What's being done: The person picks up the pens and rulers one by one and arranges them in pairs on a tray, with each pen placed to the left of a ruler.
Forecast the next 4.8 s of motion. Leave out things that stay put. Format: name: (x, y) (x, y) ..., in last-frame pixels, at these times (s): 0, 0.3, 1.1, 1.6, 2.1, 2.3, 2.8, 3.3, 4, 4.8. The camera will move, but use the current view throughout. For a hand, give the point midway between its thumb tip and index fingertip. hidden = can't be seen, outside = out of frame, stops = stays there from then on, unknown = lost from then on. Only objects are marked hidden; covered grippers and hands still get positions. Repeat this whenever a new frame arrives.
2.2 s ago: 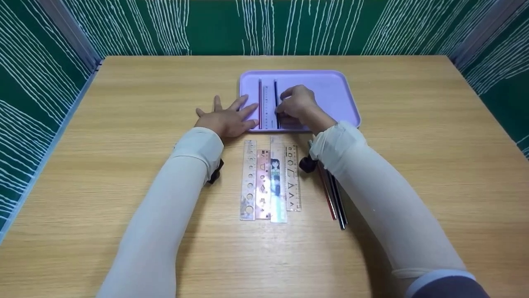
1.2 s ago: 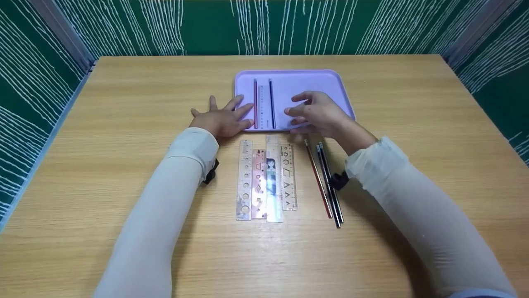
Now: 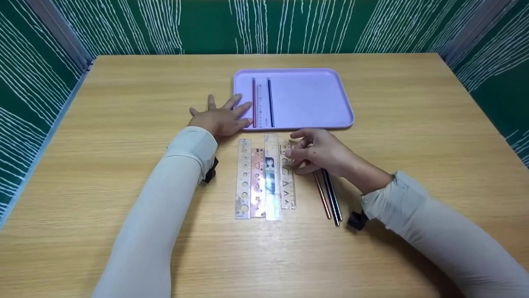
clear ruler with geometric stencils: (288, 176) (287, 176) (288, 176) (285, 176) (285, 176) (286, 176) (286, 176) (285, 177) (286, 175) (289, 161)
right hand: (298, 144) (299, 142) (298, 152) (298, 158) (297, 158) (297, 158) (298, 159) (300, 160) (301, 157) (300, 147)

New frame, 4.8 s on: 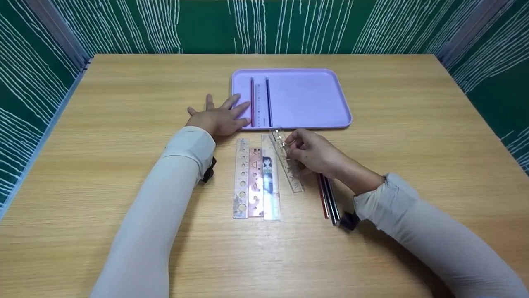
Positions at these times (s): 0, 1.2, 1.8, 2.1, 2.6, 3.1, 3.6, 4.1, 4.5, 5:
clear ruler with geometric stencils: (287, 161) (282, 146) (283, 126) (283, 117) (284, 104) (281, 100) (277, 101) stops
right hand: (298, 147) (296, 140) (296, 123) (296, 114) (296, 102) (294, 96) (292, 100) (292, 104) (293, 104) (299, 100)

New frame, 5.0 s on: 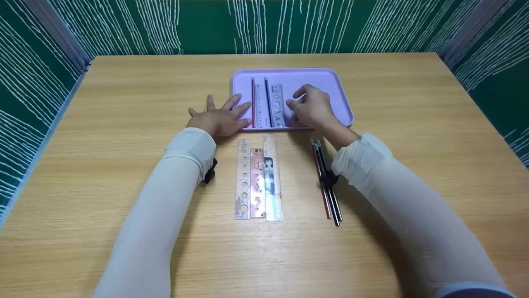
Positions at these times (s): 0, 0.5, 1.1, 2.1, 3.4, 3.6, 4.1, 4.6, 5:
blue striped pencil: (330, 180) (330, 180) (330, 180) (327, 180) (333, 167) (331, 158) (326, 155) (318, 147) (315, 132)
right hand: (301, 100) (309, 109) (329, 128) (331, 158) (336, 150) (336, 143) (333, 142) (327, 140) (323, 127)

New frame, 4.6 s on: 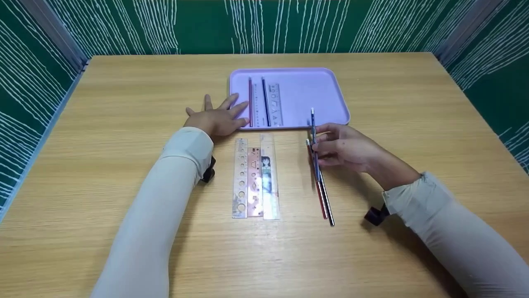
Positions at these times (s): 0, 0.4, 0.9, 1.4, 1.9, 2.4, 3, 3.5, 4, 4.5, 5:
blue striped pencil: (315, 146) (312, 131) (302, 114) (296, 102) (290, 97) (287, 93) (285, 99) stops
right hand: (323, 139) (320, 126) (311, 110) (305, 98) (301, 92) (298, 90) (296, 99) (294, 103) (294, 102) (290, 99) (284, 121)

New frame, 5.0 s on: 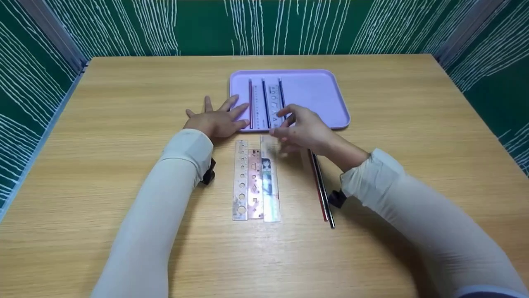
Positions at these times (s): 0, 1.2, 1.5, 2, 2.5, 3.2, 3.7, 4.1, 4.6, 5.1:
right hand: (284, 123) (280, 150) (281, 152) (283, 152) (285, 152) (283, 153) (286, 151) (286, 148) (282, 145) (284, 144)

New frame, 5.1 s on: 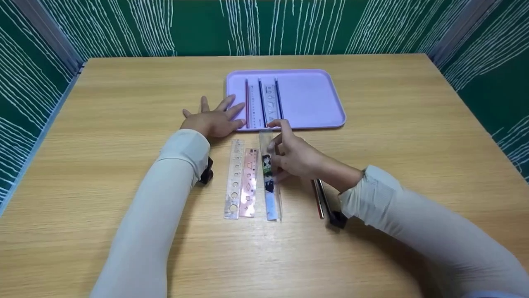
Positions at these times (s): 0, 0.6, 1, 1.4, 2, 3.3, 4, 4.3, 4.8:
clear ruler with cartoon girl: (270, 175) (275, 169) (278, 162) (285, 153) (296, 125) (294, 94) (288, 99) stops
right hand: (280, 143) (285, 152) (289, 145) (296, 144) (308, 120) (309, 89) (302, 96) (300, 98) (300, 101)

